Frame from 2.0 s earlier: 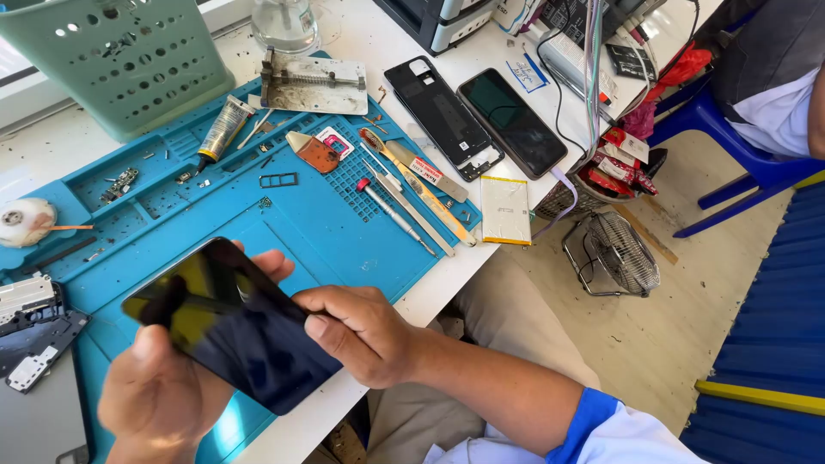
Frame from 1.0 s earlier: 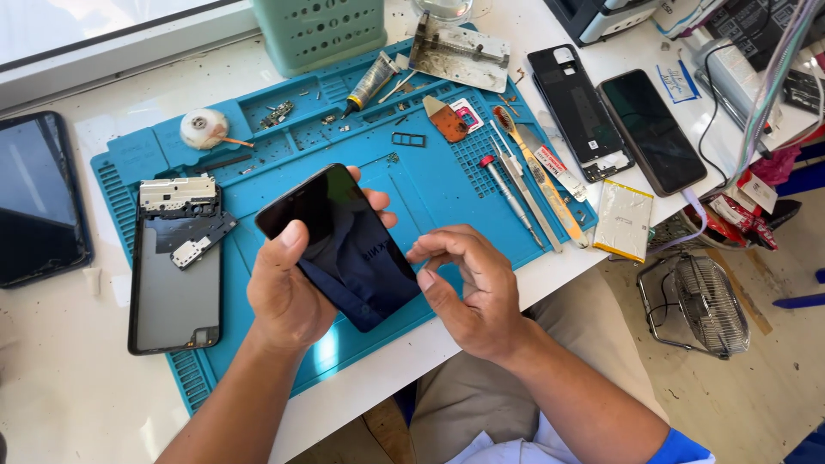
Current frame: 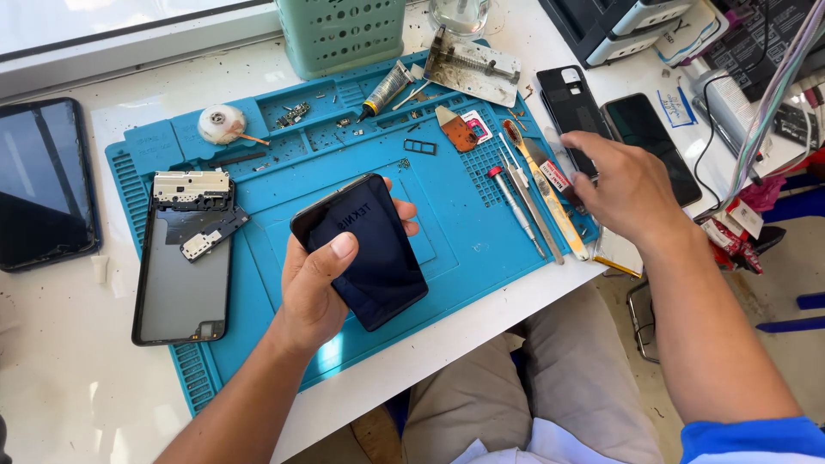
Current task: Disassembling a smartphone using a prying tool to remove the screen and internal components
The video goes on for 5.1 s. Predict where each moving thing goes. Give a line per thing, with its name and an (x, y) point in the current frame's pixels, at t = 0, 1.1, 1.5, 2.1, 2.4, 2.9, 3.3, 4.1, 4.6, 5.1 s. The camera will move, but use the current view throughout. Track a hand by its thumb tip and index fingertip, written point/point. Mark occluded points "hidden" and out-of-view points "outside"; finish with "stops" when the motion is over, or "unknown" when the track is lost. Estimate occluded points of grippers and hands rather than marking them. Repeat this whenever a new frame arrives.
thin prying blade with translucent pick: (565, 157) (586, 151) (579, 184) (553, 206) (543, 221) (554, 225) (534, 237) (417, 181) (386, 180) (393, 200)
left hand: (351, 239)/(386, 188) (350, 235)/(385, 184) (352, 236)/(388, 185) (330, 244)/(367, 186) (345, 250)/(378, 188) (345, 252)/(383, 190) (338, 245)/(389, 191) (345, 222)/(391, 191) (356, 232)/(396, 204) (362, 235)/(396, 212)
right hand: (581, 177)/(565, 138) (615, 144)/(622, 138) (612, 178)/(618, 163) (575, 219)/(589, 194) (570, 230)/(581, 208) (574, 241)/(567, 226) (537, 272)/(538, 242) (395, 184)/(402, 177) (376, 181)/(384, 180) (396, 172)/(377, 193)

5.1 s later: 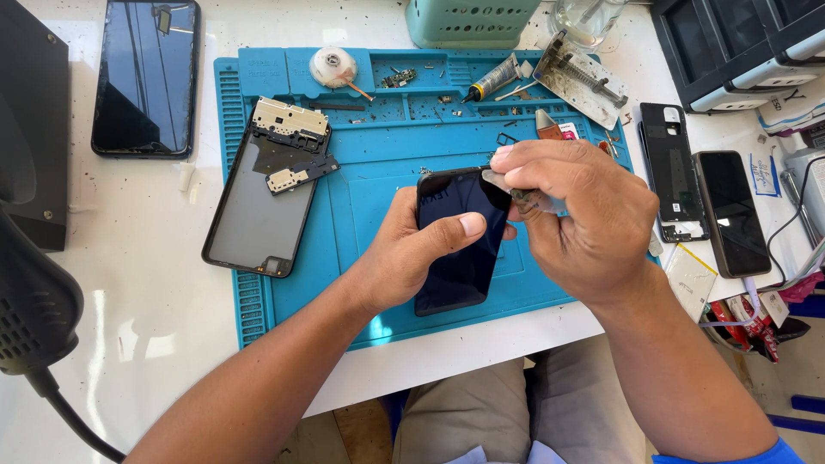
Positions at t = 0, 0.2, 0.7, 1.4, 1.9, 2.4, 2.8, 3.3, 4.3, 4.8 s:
black smartphone with intact screen: (460, 241) (461, 242) (463, 253) (472, 253) (471, 254) stops
thin prying blade with translucent pick: (522, 192) (519, 203) (497, 223) (576, 197) (577, 192) (555, 192) (520, 193) (522, 196) (524, 206) (513, 210)
left hand: (479, 218)/(506, 204) (485, 230)/(506, 210) (492, 248)/(486, 247) (496, 251)/(522, 233) (495, 249)/(521, 217) (497, 250)/(523, 231) (495, 249)/(521, 231) (498, 251)/(520, 232) (494, 249)/(516, 237) (490, 242)/(506, 245)
right hand: (529, 164)/(513, 180) (512, 182)/(517, 192) (514, 205)/(498, 213) (581, 191)/(571, 180) (555, 213)/(569, 181) (530, 195)/(547, 181) (523, 194)/(524, 190) (522, 195)/(528, 193) (522, 196)/(515, 203) (548, 185)/(507, 202)

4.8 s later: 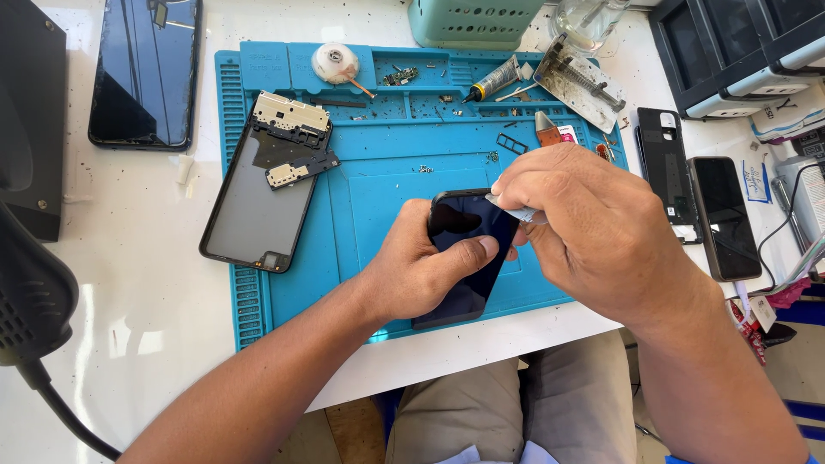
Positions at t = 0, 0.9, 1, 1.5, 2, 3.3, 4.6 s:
thin prying blade with translucent pick: (516, 209) (504, 211) (503, 211) (494, 213) (482, 214) (514, 203) (639, 185)
left hand: (491, 241)/(507, 244) (499, 232)/(508, 248) (498, 230)/(505, 251) (500, 233)/(501, 247) (499, 232)/(468, 254) (505, 238)/(514, 256) (500, 235)/(520, 222)
right hand: (550, 186)/(510, 201) (523, 189)/(499, 201) (520, 189)/(500, 203) (517, 188)/(493, 205) (505, 190)/(481, 206) (502, 193)/(497, 199) (602, 191)/(681, 157)

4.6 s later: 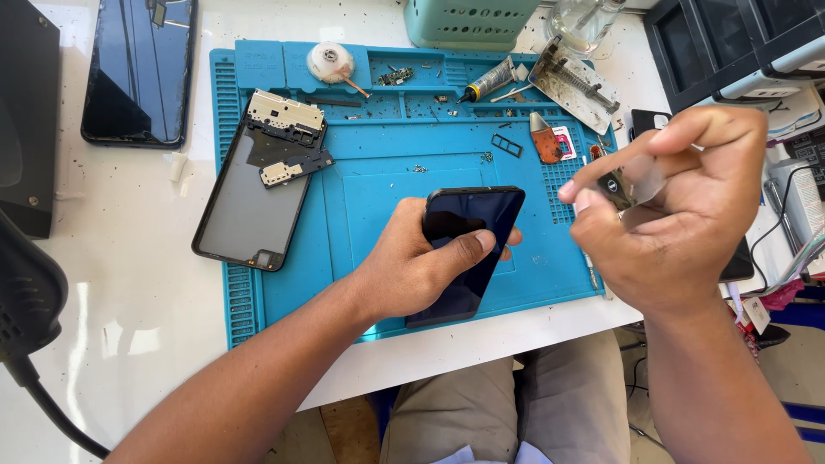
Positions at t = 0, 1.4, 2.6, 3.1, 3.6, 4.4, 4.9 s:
thin prying blade with translucent pick: (628, 184) (533, 192) (498, 193) (495, 192) (489, 195) (482, 201) (499, 199)
left hand: (491, 233)/(512, 221) (494, 243)/(512, 220) (491, 236)/(496, 249) (488, 238)/(494, 250) (488, 240)/(502, 242) (491, 244)/(500, 260) (493, 242)/(509, 244)
right hand: (592, 190)/(669, 155) (529, 196)/(533, 186) (516, 186)/(510, 190) (514, 180)/(506, 190) (508, 186)/(498, 195) (498, 195)/(493, 201) (514, 194)/(512, 204)

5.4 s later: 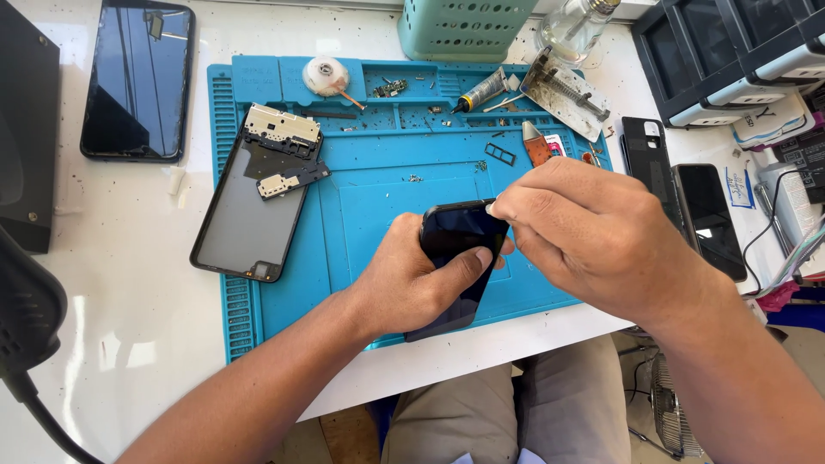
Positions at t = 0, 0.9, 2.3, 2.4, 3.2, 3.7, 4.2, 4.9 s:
black smartphone with intact screen: (458, 267) (458, 268) (457, 268) (455, 268) (452, 258) (452, 254) stops
thin prying blade with translucent pick: (492, 209) (490, 208) (482, 210) (480, 211) (596, 68) outside outside outside
left hand: (483, 250)/(505, 251) (485, 252)/(503, 257) (481, 250)/(501, 258) (481, 252)/(491, 261) (474, 231)/(494, 227) (447, 237)/(493, 197) (445, 235)/(489, 215) (446, 234)/(489, 210)
right hand: (512, 207)/(500, 211) (511, 203)/(496, 210) (501, 199)/(489, 210) (499, 199)/(490, 211) (607, 59)/(593, 57) outside outside outside

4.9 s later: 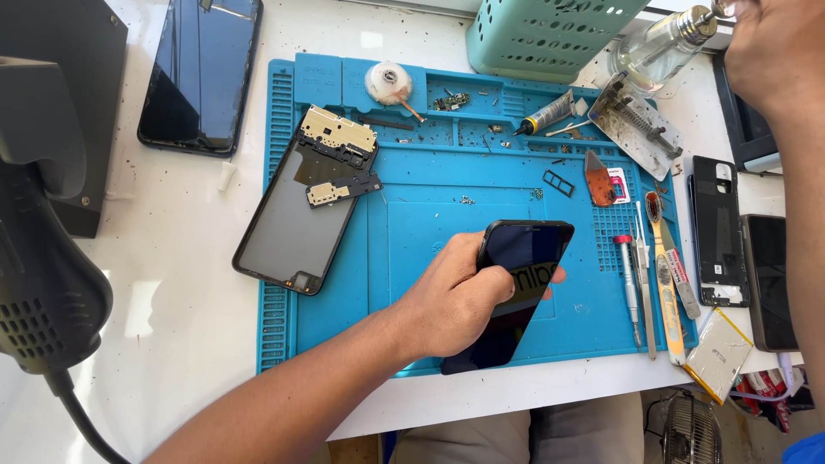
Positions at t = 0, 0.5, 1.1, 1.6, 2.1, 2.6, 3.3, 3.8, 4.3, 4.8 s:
thin prying blade with translucent pick: (726, 9) (733, 3) (692, 90) (584, 221) (572, 230) (573, 227) (573, 228) (581, 227) (575, 234) (574, 233)
left hand: (507, 278)/(553, 253) (506, 283)/(553, 257) (511, 286)/(562, 281) (517, 285)/(551, 267) (516, 287)/(563, 260) (515, 288)/(562, 259) (518, 286)/(563, 264) (518, 286)/(555, 272) (517, 288)/(563, 263) (520, 287)/(564, 258)
right hand: outside/(742, 6) outside (713, 86)/(692, 77) (609, 224)/(579, 214) (592, 234)/(562, 225) (589, 231)/(558, 223) (591, 233)/(559, 223) (600, 232)/(567, 221) (593, 243)/(564, 225) (593, 242)/(568, 224)

